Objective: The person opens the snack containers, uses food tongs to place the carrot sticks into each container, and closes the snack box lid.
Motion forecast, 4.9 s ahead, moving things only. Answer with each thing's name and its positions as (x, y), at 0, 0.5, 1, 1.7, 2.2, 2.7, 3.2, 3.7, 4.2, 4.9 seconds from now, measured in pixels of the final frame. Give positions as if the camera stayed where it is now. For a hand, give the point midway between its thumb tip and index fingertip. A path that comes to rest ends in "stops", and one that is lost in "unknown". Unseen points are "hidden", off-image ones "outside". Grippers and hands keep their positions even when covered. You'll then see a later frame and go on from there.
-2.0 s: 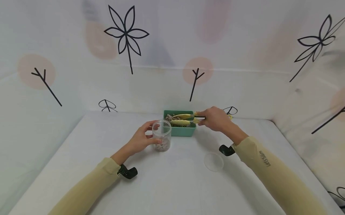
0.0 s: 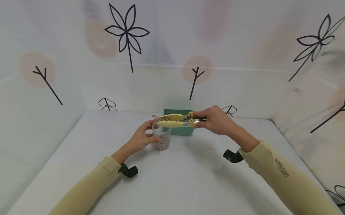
yellow food tongs: (185, 121) (183, 123) (184, 122) (193, 115) (195, 118) (195, 118) (192, 118) (194, 117) (197, 116) (197, 110)
bunch of brownish snack sticks: (159, 119) (160, 122) (161, 131) hidden hidden hidden hidden hidden hidden hidden
right hand: (198, 121) (196, 123) (197, 121) (206, 115) (206, 118) (203, 118) (200, 118) (205, 117) (208, 117) (210, 112)

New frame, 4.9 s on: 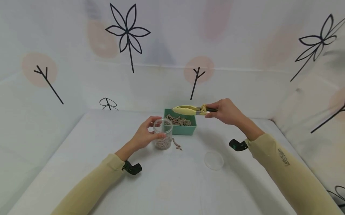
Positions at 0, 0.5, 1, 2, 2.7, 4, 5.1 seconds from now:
yellow food tongs: (198, 110) (197, 111) (187, 120) (190, 116) (197, 118) (195, 117) (193, 118)
right hand: (211, 112) (209, 112) (200, 119) (202, 116) (208, 117) (204, 117) (203, 117)

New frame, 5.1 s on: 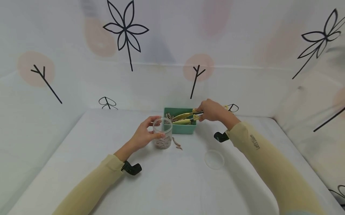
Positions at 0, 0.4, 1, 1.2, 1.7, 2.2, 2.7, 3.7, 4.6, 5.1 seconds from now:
yellow food tongs: (193, 117) (192, 117) (190, 116) (189, 117) (194, 118) (195, 118) (196, 112) (191, 108) (189, 119) (189, 119)
bunch of brownish snack sticks: hidden hidden hidden hidden (171, 121) (171, 119) (172, 112) (162, 109) (160, 119) hidden
right hand: (203, 116) (201, 117) (198, 116) (198, 116) (203, 117) (206, 118) (209, 112) (205, 109) (202, 118) (202, 118)

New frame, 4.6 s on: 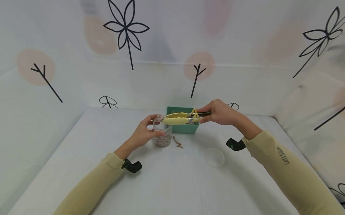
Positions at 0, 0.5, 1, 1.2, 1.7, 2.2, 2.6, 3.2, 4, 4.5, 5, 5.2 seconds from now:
yellow food tongs: (190, 118) (190, 118) (195, 112) (197, 113) (196, 115) (194, 116) (194, 118) (196, 114) (197, 110) (196, 109) (185, 110) (183, 113)
bunch of brownish snack sticks: hidden hidden hidden hidden hidden hidden (175, 119) (175, 114) (178, 109) (176, 108) (162, 110) (159, 113)
right hand: (202, 117) (202, 117) (208, 111) (209, 112) (205, 115) (203, 116) (202, 117) (207, 113) (210, 110) (209, 109) (198, 109) (196, 112)

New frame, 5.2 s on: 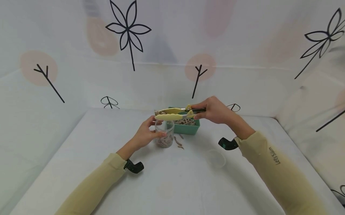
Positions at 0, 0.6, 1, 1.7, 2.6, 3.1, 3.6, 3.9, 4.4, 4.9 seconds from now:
yellow food tongs: (184, 113) (187, 118) (187, 118) (192, 116) (196, 117) (195, 116) (195, 118) (195, 117) (192, 118) (191, 119)
right hand: (197, 113) (199, 118) (200, 118) (204, 114) (205, 116) (202, 114) (203, 116) (203, 116) stops

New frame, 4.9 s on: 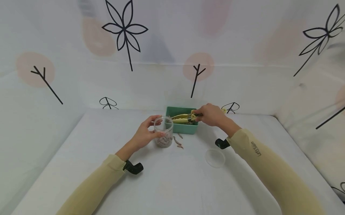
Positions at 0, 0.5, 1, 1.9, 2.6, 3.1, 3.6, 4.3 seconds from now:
yellow food tongs: (190, 118) (195, 113) (197, 105) (189, 118) (196, 110) (201, 113) (194, 117) (194, 117)
bunch of brownish snack sticks: (172, 119) (174, 113) (173, 104) (162, 120) hidden hidden hidden hidden
right hand: (200, 117) (205, 112) (209, 105) (201, 116) (209, 110) (211, 111) (204, 117) (204, 115)

